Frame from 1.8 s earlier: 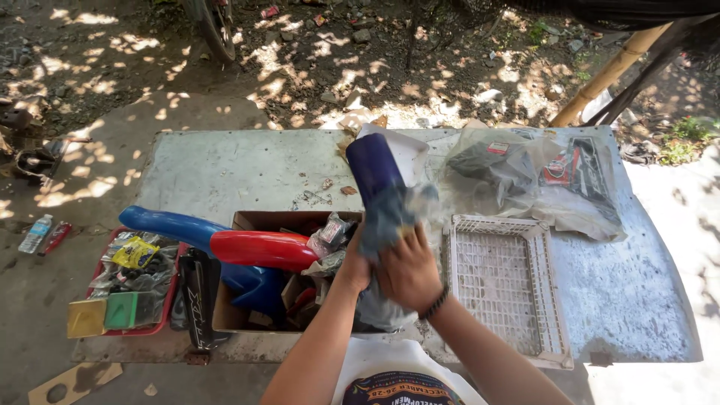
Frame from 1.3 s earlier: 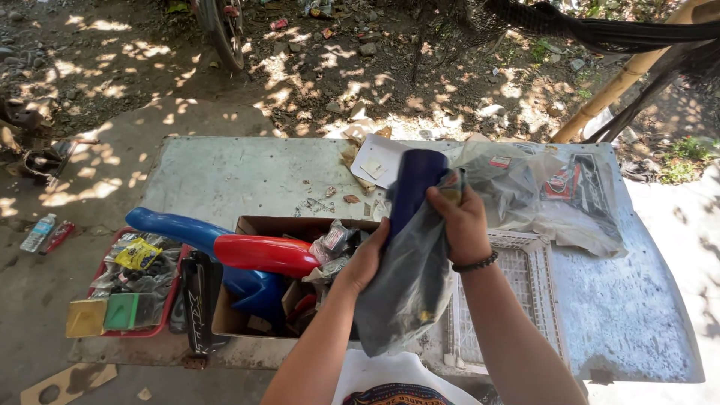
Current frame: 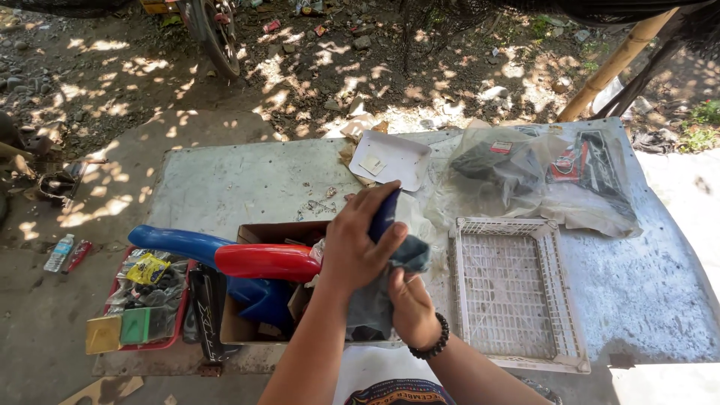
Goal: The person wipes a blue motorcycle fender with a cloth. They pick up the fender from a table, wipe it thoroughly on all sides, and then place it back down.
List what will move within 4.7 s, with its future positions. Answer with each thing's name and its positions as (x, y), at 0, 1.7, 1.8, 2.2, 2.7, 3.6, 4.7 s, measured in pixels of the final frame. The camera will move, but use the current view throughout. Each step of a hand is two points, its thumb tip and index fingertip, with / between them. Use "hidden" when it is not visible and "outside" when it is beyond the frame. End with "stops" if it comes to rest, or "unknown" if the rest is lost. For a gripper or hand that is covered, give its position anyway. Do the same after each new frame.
dark blue motorcycle fender: (380, 242) (365, 249) (363, 251) (364, 247) (353, 249) (378, 258) (383, 252)
grey-blue cloth: (388, 279) (375, 267) (395, 254) (398, 222) (377, 240) (413, 245) (419, 258)
left hand: (407, 225)/(396, 183) (378, 239)/(376, 199) (375, 235)/(376, 198) (373, 229)/(371, 196) (362, 223)/(363, 194) (384, 211)/(387, 178) (394, 189)/(377, 163)
right hand: (396, 275)/(383, 262) (391, 255)/(382, 242) (441, 214)/(395, 226) (385, 257)/(378, 280) (374, 266)/(369, 285) (417, 235)/(421, 245) (469, 229)/(420, 223)

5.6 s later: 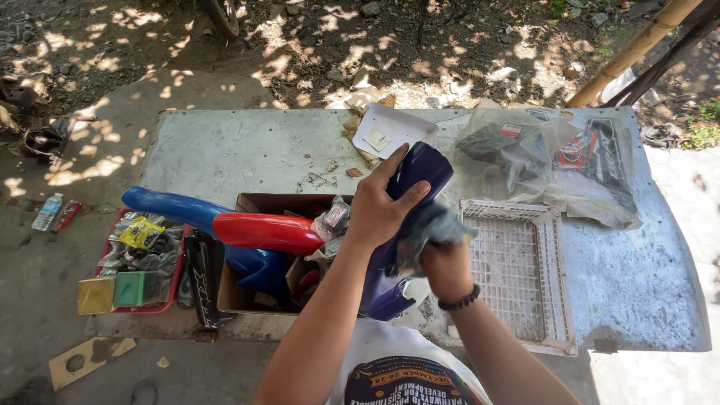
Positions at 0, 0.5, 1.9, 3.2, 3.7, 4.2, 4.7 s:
dark blue motorcycle fender: (399, 227) (404, 228) (398, 213) (393, 206) (398, 207) (391, 197) (383, 206)
grey-blue cloth: (428, 234) (420, 242) (424, 224) (418, 240) (406, 247) (410, 211) (392, 250)
left hand: (427, 185)/(407, 145) (431, 188)/(412, 148) (402, 173)/(382, 157) (392, 175)/(382, 164) (397, 183)/(386, 170) (396, 185)/(382, 180) (364, 177)/(393, 178)
right hand: (419, 226)/(424, 215) (418, 229)/(419, 224) (407, 226)/(418, 210) (386, 286)/(411, 239) (386, 276)/(406, 236) (378, 244)/(404, 202) (377, 282)/(385, 240)

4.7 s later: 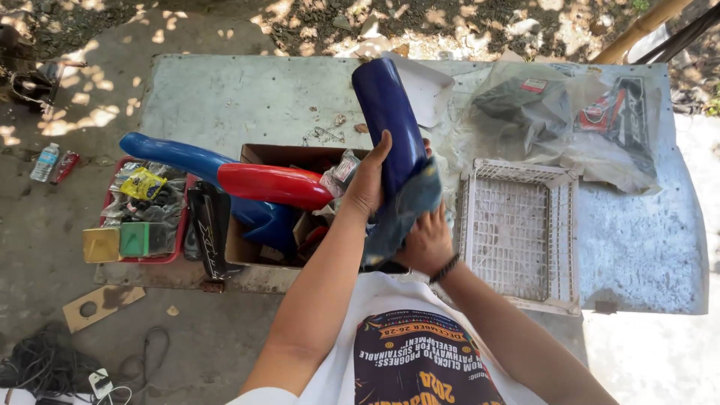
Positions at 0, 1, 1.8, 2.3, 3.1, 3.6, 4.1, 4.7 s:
dark blue motorcycle fender: (401, 163) (419, 119) (411, 117) (406, 112) (387, 118) (379, 125) (386, 111) (369, 101)
grey-blue cloth: (405, 211) (442, 125) (433, 165) (421, 160) (412, 155) (428, 158) (417, 186) (413, 158)
left hand: (383, 131)/(413, 134) (374, 162)/(395, 142) (370, 144)/(383, 146) (362, 153)/(371, 146) (351, 140)/(362, 139) (345, 137)/(356, 137) (347, 139)/(359, 134) (342, 158)/(348, 148)
right hand: (389, 243)/(399, 201) (433, 140)/(466, 87) (407, 189)/(440, 137) (413, 175)/(428, 137) (391, 196)/(407, 147) (425, 168)/(426, 157) (407, 191)/(413, 172) (403, 196)/(397, 160)

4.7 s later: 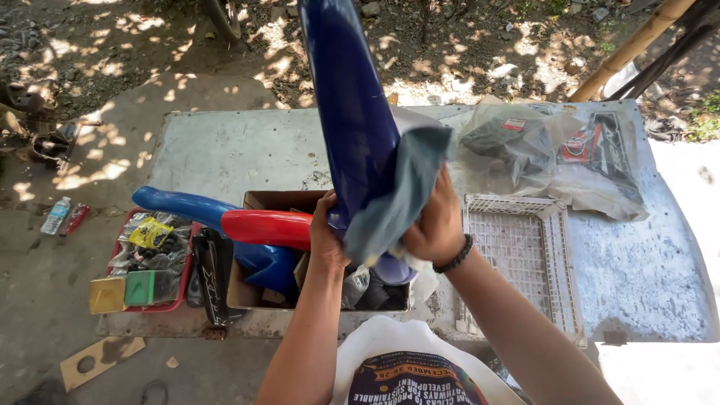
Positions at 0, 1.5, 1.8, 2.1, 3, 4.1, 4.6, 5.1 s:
dark blue motorcycle fender: (360, 146) (411, 149) (364, 152) (346, 153) (303, 179) (344, 173) (348, 189) (365, 194)
grey-blue cloth: (401, 197) (435, 182) (409, 239) (409, 236) (392, 237) (400, 216) (420, 270) (430, 261)
left hand: (337, 198)/(342, 189) (362, 209)/(368, 208) (332, 179)/(342, 179) (329, 180)/(338, 184) (293, 187)/(311, 193) (325, 206)/(342, 206) (325, 219)/(334, 222) (328, 224)/(336, 227)
right hand: (393, 232)/(387, 200) (412, 216)/(428, 178) (389, 270)/(397, 235) (413, 238)/(429, 204) (408, 231)/(409, 210) (382, 245)/(406, 190) (420, 227)/(419, 216) (440, 221)/(426, 221)

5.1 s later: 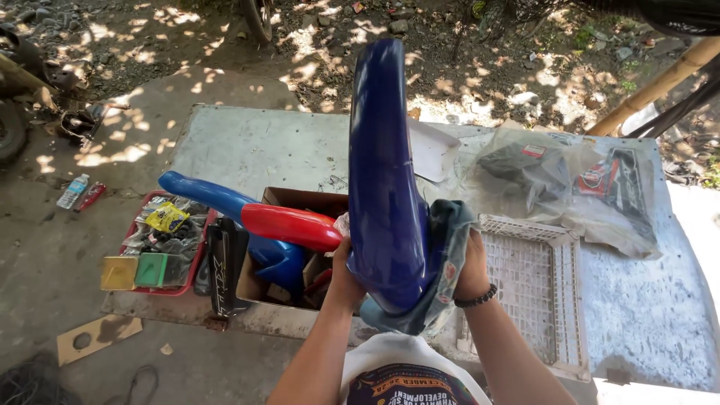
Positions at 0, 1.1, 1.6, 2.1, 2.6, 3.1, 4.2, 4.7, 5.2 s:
dark blue motorcycle fender: (385, 197) (425, 216) (442, 225) (456, 235) (459, 259) (435, 273) (430, 277) (425, 297) (429, 307)
grey-blue cloth: (441, 270) (481, 214) (476, 241) (524, 194) (486, 185) (475, 187) (425, 200) (404, 211) (393, 207)
left hand: (345, 223)/(353, 227) (439, 252)/(397, 191) (450, 269)/(416, 198) (473, 277)/(434, 215) (477, 277)/(449, 228) (468, 277)/(441, 233) (445, 293)/(452, 268) (449, 314)/(449, 273) (455, 313)/(457, 291)
right hand: (456, 231)/(441, 230) (466, 222)/(469, 203) (466, 227)/(477, 194) (471, 215)/(483, 170) (456, 221)/(454, 193) (439, 232)/(446, 191) (409, 239)/(419, 188) (397, 237)/(411, 190) (389, 211)/(407, 154)

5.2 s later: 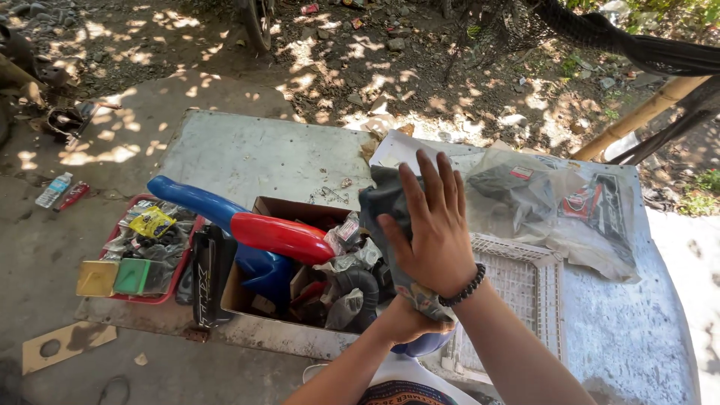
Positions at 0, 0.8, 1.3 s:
dark blue motorcycle fender: (419, 321) (415, 309) (418, 299)
grey-blue cloth: (389, 219) (385, 220) (415, 235)
left hand: (445, 327)/(447, 305) (442, 319)/(447, 290) (444, 322)/(450, 289)
right hand: (384, 223)/(405, 167) (390, 234)/(412, 184) (426, 196)/(438, 155)

